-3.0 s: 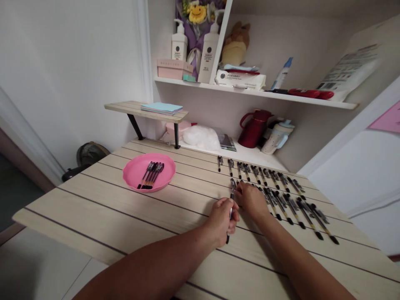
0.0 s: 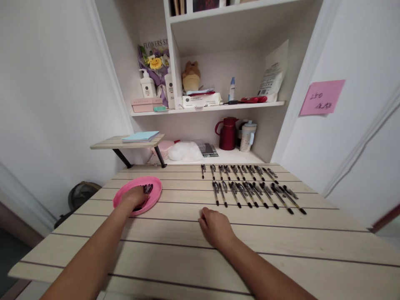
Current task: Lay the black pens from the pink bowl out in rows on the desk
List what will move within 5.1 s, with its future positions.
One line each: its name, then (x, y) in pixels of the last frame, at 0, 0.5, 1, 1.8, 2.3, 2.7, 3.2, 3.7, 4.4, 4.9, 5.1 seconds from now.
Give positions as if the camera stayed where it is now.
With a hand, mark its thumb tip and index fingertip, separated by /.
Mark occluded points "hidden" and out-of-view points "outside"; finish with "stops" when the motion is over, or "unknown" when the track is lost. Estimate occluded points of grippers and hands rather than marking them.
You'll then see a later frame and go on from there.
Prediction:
black pen: hidden (187, 192) (218, 213) (205, 210) (198, 199) (198, 200) (202, 204) (201, 213) (202, 212) (202, 212) (200, 209)
clear and black pen cap: hidden (197, 178) (222, 199) (225, 187) (206, 181) (209, 185) stops
left hand: (151, 195)/(146, 199) (192, 194)/(187, 195) (225, 208)/(222, 210) (205, 197)/(211, 199) (196, 190)/(202, 192) (196, 190)/(203, 192) (204, 194)/(205, 197) (206, 195)/(208, 200) (206, 194)/(209, 200) (205, 195)/(208, 200) (201, 193)/(204, 197)
right hand: (203, 220)/(204, 221) (212, 198)/(207, 206) (225, 189)/(221, 193) (225, 179)/(223, 182) (209, 186)/(210, 186) (209, 181)/(211, 182) (203, 182)/(207, 189) (203, 188)/(204, 193) (204, 188)/(203, 193) (214, 182)/(216, 180) (213, 188)/(216, 190)

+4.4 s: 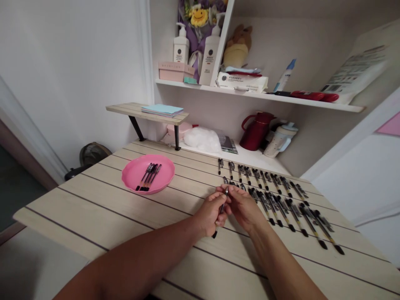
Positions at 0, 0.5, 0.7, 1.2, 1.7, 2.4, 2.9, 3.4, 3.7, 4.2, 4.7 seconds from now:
black pen: (220, 214) (219, 214) (217, 209) (216, 207) (216, 207) (215, 206) (219, 190) (224, 188) (222, 189) stops
left hand: (228, 195)/(228, 201) (226, 196)/(226, 201) (221, 191)/(222, 196) (220, 190)/(222, 195) (220, 190)/(222, 195) (215, 186)/(218, 191) (207, 182)/(212, 183) (207, 181)/(213, 181) (207, 181)/(213, 181) (184, 158)/(177, 150) unknown
right hand: (228, 188)/(223, 191) (240, 183)/(240, 181) (233, 188)/(235, 191) (233, 189)/(229, 190) (231, 189)/(231, 191) (227, 187)/(229, 196) (224, 204)/(222, 207) (226, 197)/(226, 200) (224, 202)/(225, 206) (210, 220)/(210, 225) (209, 223)/(211, 230)

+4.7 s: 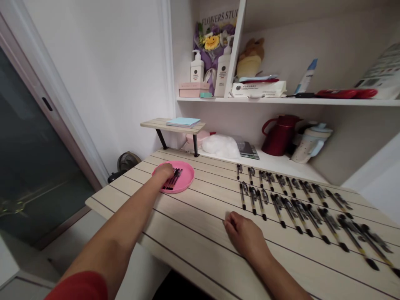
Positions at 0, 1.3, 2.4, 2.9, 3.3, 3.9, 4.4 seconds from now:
black pen: hidden (254, 232) (230, 200) (227, 196) stops
clear and black pen cap: hidden (265, 215) (269, 200) (244, 162) (232, 162) (231, 165) (230, 165)
right hand: (229, 223)/(231, 229) (273, 198)/(263, 206) (271, 194)/(272, 195) (240, 162)/(242, 162) (231, 164)/(232, 163) (232, 167)/(233, 165) (232, 158)/(233, 161)

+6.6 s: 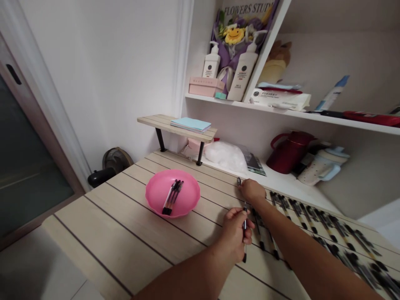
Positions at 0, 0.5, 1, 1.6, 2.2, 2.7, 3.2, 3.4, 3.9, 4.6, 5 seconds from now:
black pen: (245, 233) (242, 232) (233, 207) (234, 181) stops
black pen: hidden hidden hidden hidden hidden hidden (224, 201) (288, 269) (297, 293) (295, 293) (246, 236)
clear and black pen cap: hidden hidden hidden hidden hidden hidden (241, 185) (313, 252) (320, 280) (347, 272) (281, 216)
left hand: (248, 212)/(246, 213) (242, 207)/(241, 210) (225, 199)/(229, 201) (226, 200)/(228, 199) (232, 205)/(232, 200) (186, 191)/(184, 188) (238, 210)/(234, 212) (299, 270)/(282, 261) (319, 286)/(303, 276) (310, 281)/(303, 265) (251, 219)/(248, 216)
right hand: (240, 188)/(243, 189) (242, 197)/(244, 206) (236, 220)/(240, 230) (235, 190)/(236, 189) (246, 217)/(242, 221) (270, 291)/outside (280, 267)/(279, 284) (327, 250)/(298, 245) (312, 250)/(294, 254) (341, 250)/(317, 240) (270, 219)/(266, 217)

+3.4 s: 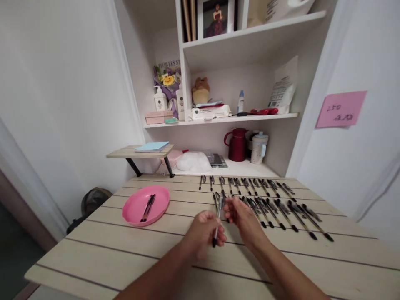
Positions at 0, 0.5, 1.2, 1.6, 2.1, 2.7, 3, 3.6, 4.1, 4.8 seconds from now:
black pen: (218, 222) (232, 234) (226, 233) (203, 215) (202, 215) (203, 216) (209, 224) stops
clear and black pen cap: (221, 203) (234, 222) (248, 210) (223, 194) (217, 195) (211, 196) stops
left hand: (221, 218)/(217, 219) (238, 225)/(238, 226) (229, 223)/(232, 218) (202, 202)/(204, 202) (200, 201)/(203, 203) (205, 203)/(206, 206) (213, 208)/(211, 212) (213, 208)/(212, 214) stops
right hand: (233, 200)/(226, 206) (234, 205)/(230, 214) (247, 199)/(242, 200) (220, 199)/(219, 199) (209, 197)/(209, 195) (215, 184)/(213, 191) (208, 197)/(212, 206) (210, 199)/(213, 207) (210, 200)/(211, 205) (222, 191)/(221, 192)

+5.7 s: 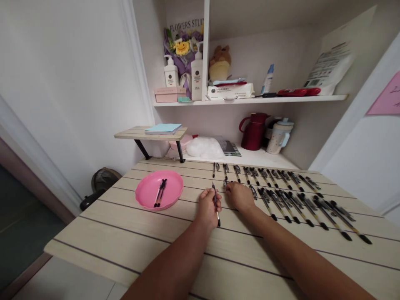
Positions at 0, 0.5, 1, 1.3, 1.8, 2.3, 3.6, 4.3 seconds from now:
black pen: (216, 205) (217, 205) (214, 202) (216, 199) (221, 189) (220, 193) stops
black pen: hidden hidden hidden hidden hidden hidden (160, 192) (227, 220)
left hand: (216, 189)/(216, 192) (217, 188)/(217, 192) (211, 185)/(212, 188) (214, 186)/(213, 187) (218, 187)/(218, 190) (215, 187)/(217, 188) (161, 194)/(159, 192) (235, 213)/(231, 214)
right hand: (229, 190)/(228, 192) (229, 190)/(229, 192) (222, 216)/(218, 211) (222, 212)/(221, 212) (222, 200)/(221, 201) (224, 206)/(222, 208) (221, 232)/(223, 238) (240, 205)/(232, 211)

